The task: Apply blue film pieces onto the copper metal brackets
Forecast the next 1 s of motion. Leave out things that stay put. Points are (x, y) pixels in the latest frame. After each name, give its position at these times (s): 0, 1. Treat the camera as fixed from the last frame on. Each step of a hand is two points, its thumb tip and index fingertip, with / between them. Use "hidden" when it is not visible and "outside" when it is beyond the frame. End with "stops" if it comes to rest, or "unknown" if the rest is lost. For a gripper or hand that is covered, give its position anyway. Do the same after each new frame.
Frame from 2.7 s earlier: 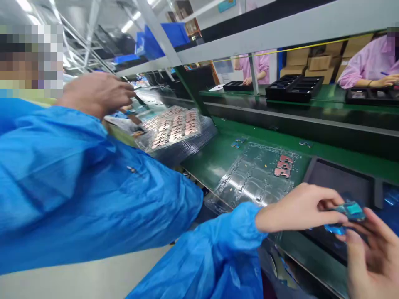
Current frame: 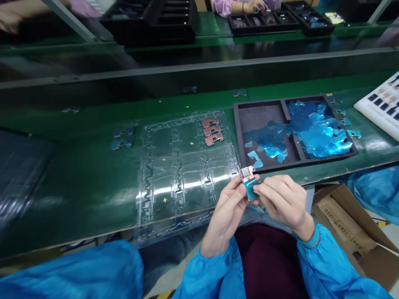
copper metal bracket: (249, 180) (228, 173)
left hand: (246, 182)/(252, 177) (228, 166)/(230, 165)
right hand: (260, 192)/(252, 193) (285, 139)/(286, 125)

